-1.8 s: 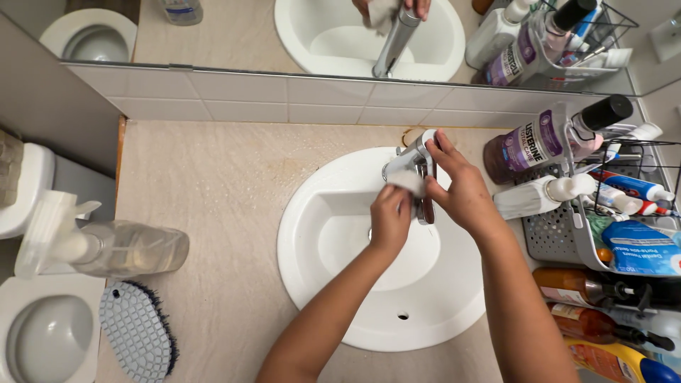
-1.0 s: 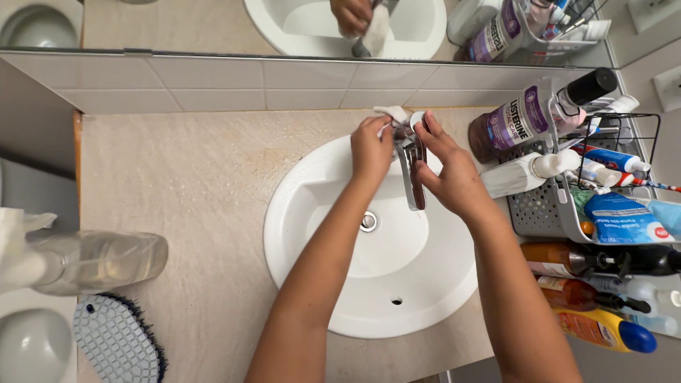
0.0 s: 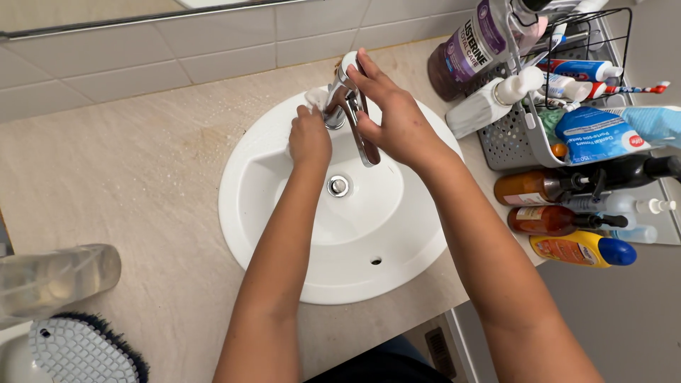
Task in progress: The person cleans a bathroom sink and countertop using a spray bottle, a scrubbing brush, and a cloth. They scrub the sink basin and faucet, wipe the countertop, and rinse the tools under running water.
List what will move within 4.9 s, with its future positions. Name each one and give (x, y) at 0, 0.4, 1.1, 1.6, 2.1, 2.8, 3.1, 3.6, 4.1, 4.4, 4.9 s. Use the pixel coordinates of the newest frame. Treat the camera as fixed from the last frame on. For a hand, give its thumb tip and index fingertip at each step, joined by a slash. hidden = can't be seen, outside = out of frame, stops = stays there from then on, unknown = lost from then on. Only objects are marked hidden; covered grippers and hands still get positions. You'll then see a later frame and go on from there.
white cleaning cloth: (316, 100) (296, 90) (333, 137) (369, 189) (386, 143) (353, 121) (353, 120) (343, 106) (390, 111) (391, 122) (375, 120)
left hand: (319, 117)/(315, 114) (292, 113)/(293, 96) (346, 154)/(347, 131) (370, 185)/(367, 170) (364, 112)/(366, 79) (366, 98)/(367, 76) stops
right hand: (364, 118)/(350, 67) (364, 119)/(353, 69) (361, 121)/(352, 72) (370, 156)/(359, 161) (344, 136)/(345, 114) (347, 149)/(341, 112) (346, 150)/(338, 111) (350, 125)/(329, 98) (354, 115)/(328, 92) (358, 120)/(337, 91) (382, 135)/(360, 106)

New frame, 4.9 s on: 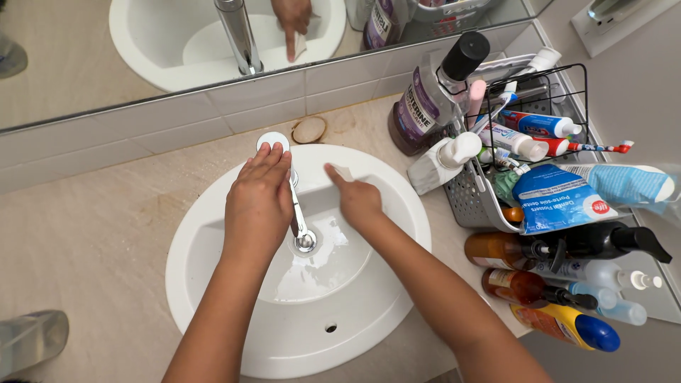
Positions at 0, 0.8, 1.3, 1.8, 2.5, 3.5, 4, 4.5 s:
white cleaning cloth: (344, 173) (300, 250) (303, 244) (300, 247) (321, 242) (313, 246) (309, 253) (313, 275)
chrome faucet lever: (291, 186) (291, 186) (288, 180) (288, 180) (296, 173) (296, 173) (278, 185) (286, 199)
left hand: (285, 172)/(289, 154) (284, 172)/(290, 154) (275, 181)/(289, 198) (274, 166)/(285, 192) (315, 218)/(318, 219) (298, 217)/(308, 223) (310, 232)/(306, 226) (301, 240)/(307, 246)
right hand: (352, 188)/(329, 161) (304, 240)/(295, 213) (316, 221)/(305, 219) (306, 212)/(296, 218) (327, 215)/(309, 217) (312, 236)/(309, 227) (268, 203)/(271, 198) (303, 235)/(300, 216)

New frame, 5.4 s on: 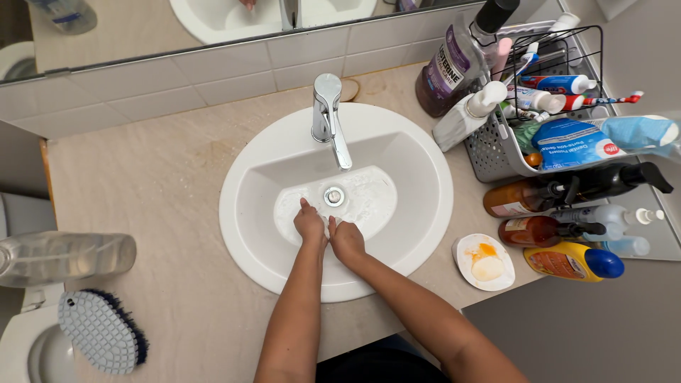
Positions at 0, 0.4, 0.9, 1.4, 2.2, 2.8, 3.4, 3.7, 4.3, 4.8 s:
white cleaning cloth: (327, 229) (361, 200) (315, 132) (314, 96) (345, 82) (338, 87) (316, 102) (313, 98) (409, 123) (399, 97)
left hand: (301, 201)/(317, 211) (308, 182)/(317, 183) (336, 143)/(329, 138) (337, 139)/(330, 136) (338, 138)/(328, 128) (340, 125)/(336, 113) (276, 168)/(277, 161) (269, 177)/(269, 170) (332, 158)/(330, 140) (336, 148)/(336, 129)
right hand: (330, 218)/(336, 241) (364, 195)/(364, 196) (337, 141)/(314, 122) (338, 96)/(314, 83) (353, 96)/(346, 85) (340, 95)/(335, 101) (308, 82)/(317, 94) (320, 81)/(317, 90) (412, 125)/(411, 115) (411, 106)/(408, 98)

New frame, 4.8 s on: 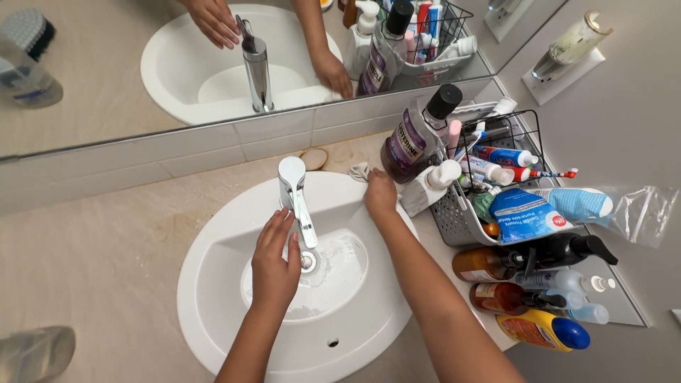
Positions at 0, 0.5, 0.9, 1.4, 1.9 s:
white cleaning cloth: (361, 171) (358, 163) (339, 155) (357, 122) (336, 163)
left hand: (294, 236)/(293, 216) (280, 229)/(281, 209) (277, 219)/(279, 200) (267, 224)/(270, 208) (259, 230)/(263, 213)
right hand: (372, 180)/(369, 172) (369, 171)/(365, 163) (331, 161)/(336, 156) (355, 127)/(367, 119) (344, 165)/(343, 154)

